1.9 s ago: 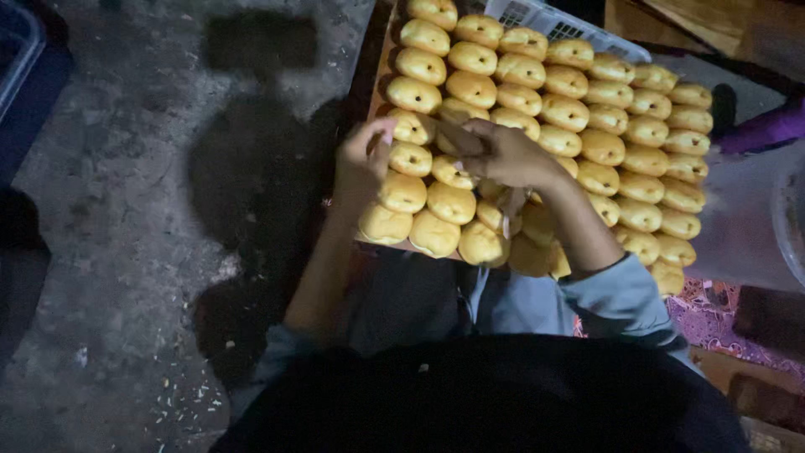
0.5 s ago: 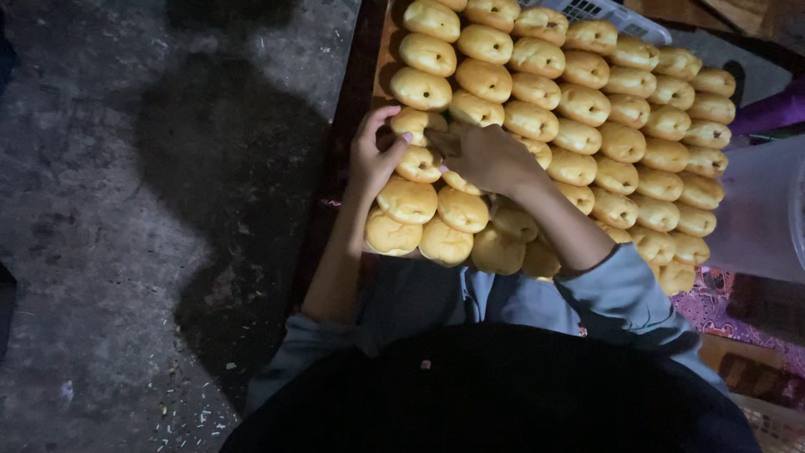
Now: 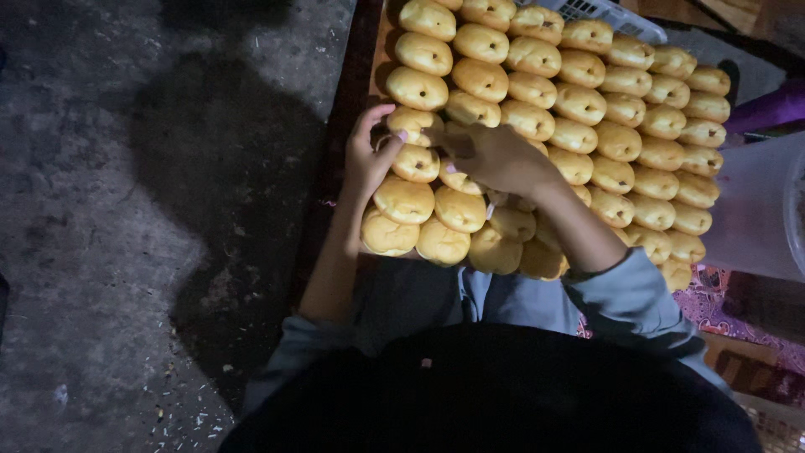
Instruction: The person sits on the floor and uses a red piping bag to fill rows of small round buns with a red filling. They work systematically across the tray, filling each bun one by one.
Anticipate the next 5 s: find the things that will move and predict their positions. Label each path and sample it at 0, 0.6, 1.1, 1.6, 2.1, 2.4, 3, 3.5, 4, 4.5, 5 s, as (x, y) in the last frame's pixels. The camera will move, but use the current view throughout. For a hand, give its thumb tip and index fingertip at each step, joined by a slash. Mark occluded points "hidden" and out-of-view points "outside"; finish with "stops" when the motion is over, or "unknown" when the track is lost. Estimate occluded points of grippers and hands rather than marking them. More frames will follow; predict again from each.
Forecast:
brown piping bag: (455, 145) (447, 103) (454, 106) (493, 80) (452, 61) (461, 71) (503, 41) (465, 24) (482, 29) outside outside
left hand: (403, 134)/(393, 107) (412, 100)/(398, 71) (412, 99)/(398, 73) (405, 59)/(399, 31) (409, 62)/(408, 37) (406, 58)/(407, 35) (416, 16)/outside (436, 17)/outside (428, 17)/outside outside outside
right hand: (448, 171)/(473, 148) (441, 125)/(466, 102) (451, 128)/(475, 113) (481, 110)/(506, 76) (447, 86)/(475, 55) (459, 95)/(486, 73) (488, 65)/(511, 41) (461, 49)/(482, 34) (481, 49)/(512, 53) (499, 13)/outside outside

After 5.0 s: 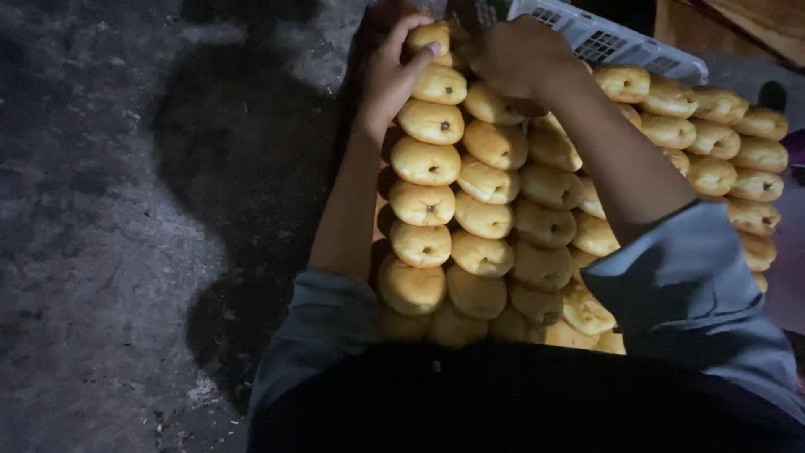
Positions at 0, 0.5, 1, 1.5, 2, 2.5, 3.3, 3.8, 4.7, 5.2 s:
brown piping bag: (472, 50) (508, 50) (773, 340) (643, 384) (623, 383) (614, 405) stops
red piping bag: hidden hidden (604, 408) (604, 408) (604, 408) (611, 405) (573, 421) (564, 433) (542, 417) (555, 405)
left hand: (435, 46)/(427, 20) (420, 52)/(418, 22) (281, 319)/(277, 263) (376, 362)/(374, 325) (457, 343)/(456, 310) (464, 337)/(485, 315) outside/(641, 438) outside outside/(564, 440) outside/(562, 442)
right hand: (474, 67)/(498, 57) (496, 68)/(517, 52) outside (699, 393)/(728, 390) (651, 403)/(671, 396) (631, 443)/(639, 446) outside (638, 447)/(622, 428) (580, 440)/(595, 403) (583, 423)/(605, 394)

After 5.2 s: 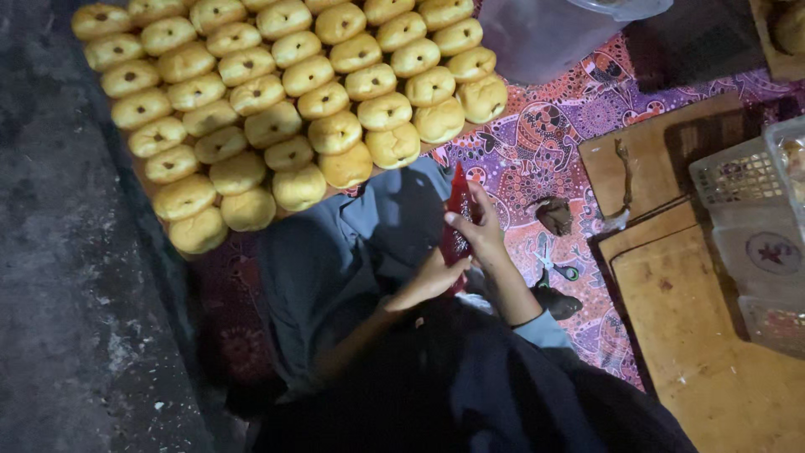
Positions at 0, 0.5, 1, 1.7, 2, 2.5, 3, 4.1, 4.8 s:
red piping bag: (458, 226) (459, 190) (455, 173) (461, 172) (464, 172) (464, 171) (467, 169) (464, 124) (473, 105)
left hand: (469, 259)/(468, 251) (485, 229)/(481, 217) (480, 205)/(474, 192) (487, 214)/(481, 192) (489, 212)/(486, 190) (487, 207)/(484, 189) (493, 213)/(488, 188) (491, 184)/(476, 146) (503, 181)/(498, 155)
right hand: (447, 219)/(458, 186) (447, 175)/(451, 157) (437, 140)/(447, 141) (447, 147)/(456, 153) (449, 146)/(455, 147) (447, 140)/(456, 141) (452, 142)/(459, 148) (423, 92)/(435, 89) (442, 78)/(454, 72)

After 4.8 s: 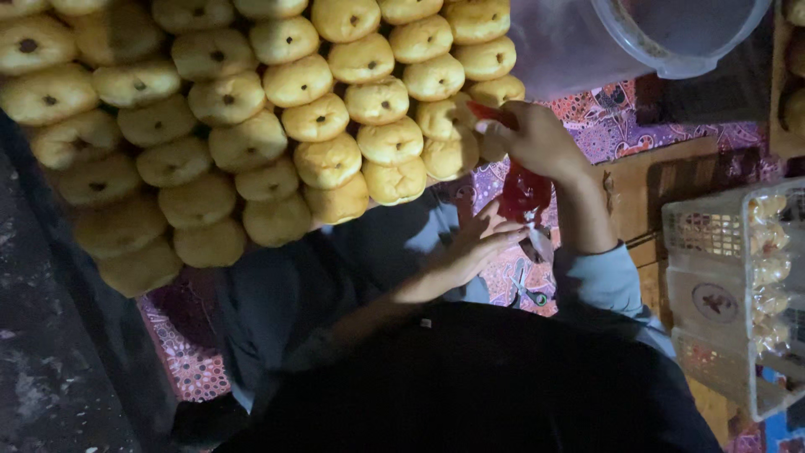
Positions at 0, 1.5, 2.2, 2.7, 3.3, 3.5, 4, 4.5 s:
red piping bag: (522, 174) (505, 137) (490, 133) (498, 100) (486, 102) (487, 101) (495, 95) (541, 281)
left hand: (512, 236)/(501, 200) (511, 201)/(516, 160) (508, 189)/(502, 171) (513, 169)/(515, 154) (501, 149)/(500, 133) (501, 148)/(501, 128) (496, 157)/(506, 151) (523, 328)/(536, 295)
right hand: (479, 126)/(487, 118) (441, 80)/(449, 61) (442, 58)/(465, 77) (454, 11)/(480, 41) (439, 11)/(455, 25) (442, 16)/(452, 18) (495, 7)/(482, 42) (624, 238)/(580, 258)

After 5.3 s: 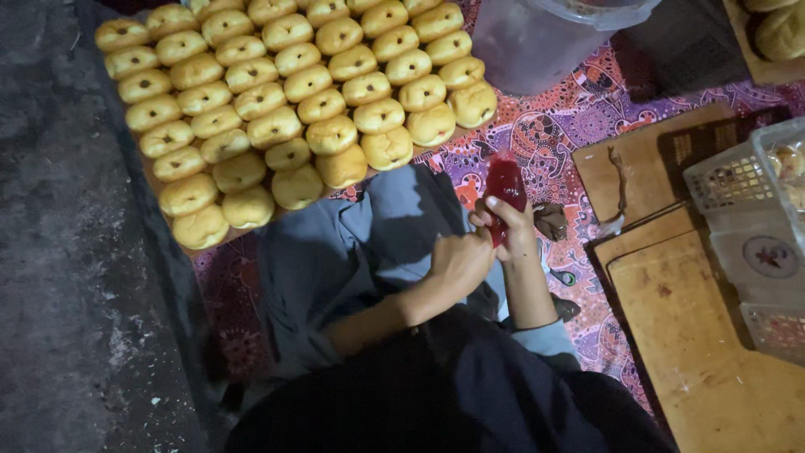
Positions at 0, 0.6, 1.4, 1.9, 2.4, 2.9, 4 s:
red piping bag: (503, 195) (474, 44) (446, 3) (438, 10) outside outside outside
left hand: (490, 246)/(478, 243) (492, 114)/(473, 102) (396, 15)/(393, 3) outside outside outside outside
right hand: (490, 200)/(494, 190) (459, 32)/(460, 6) outside (414, 5)/outside outside outside outside

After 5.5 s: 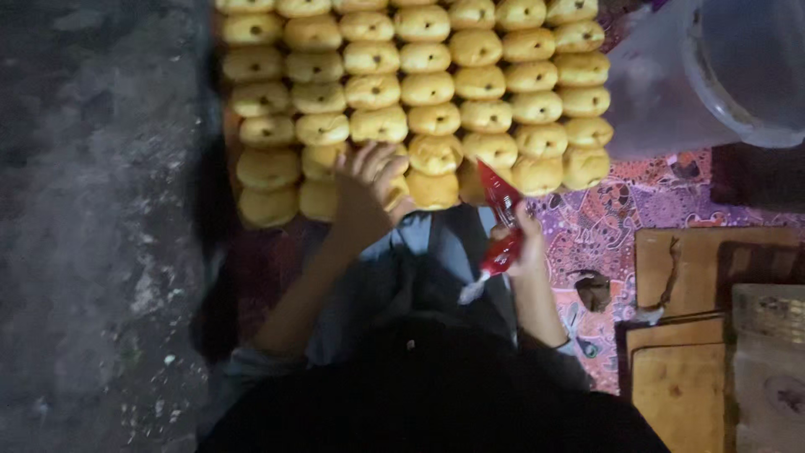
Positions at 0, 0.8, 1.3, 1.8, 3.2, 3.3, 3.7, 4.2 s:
red piping bag: (503, 220) (451, 252) (457, 255) (458, 258) (488, 228) (492, 225) (481, 187) (477, 179)
left hand: (408, 198)/(398, 157) (430, 234)/(430, 179) (425, 240)/(420, 175) (424, 242)/(415, 173) (432, 216)/(424, 155) (436, 217)/(424, 155) (444, 215)/(423, 156) (446, 214)/(426, 154)
right hand: (527, 201)/(509, 198) (456, 243)/(459, 235) (463, 250)/(469, 244) (466, 257)/(468, 250) (492, 219)/(496, 215) (500, 218)/(499, 215) (480, 174)/(488, 168) (479, 174)/(488, 166)

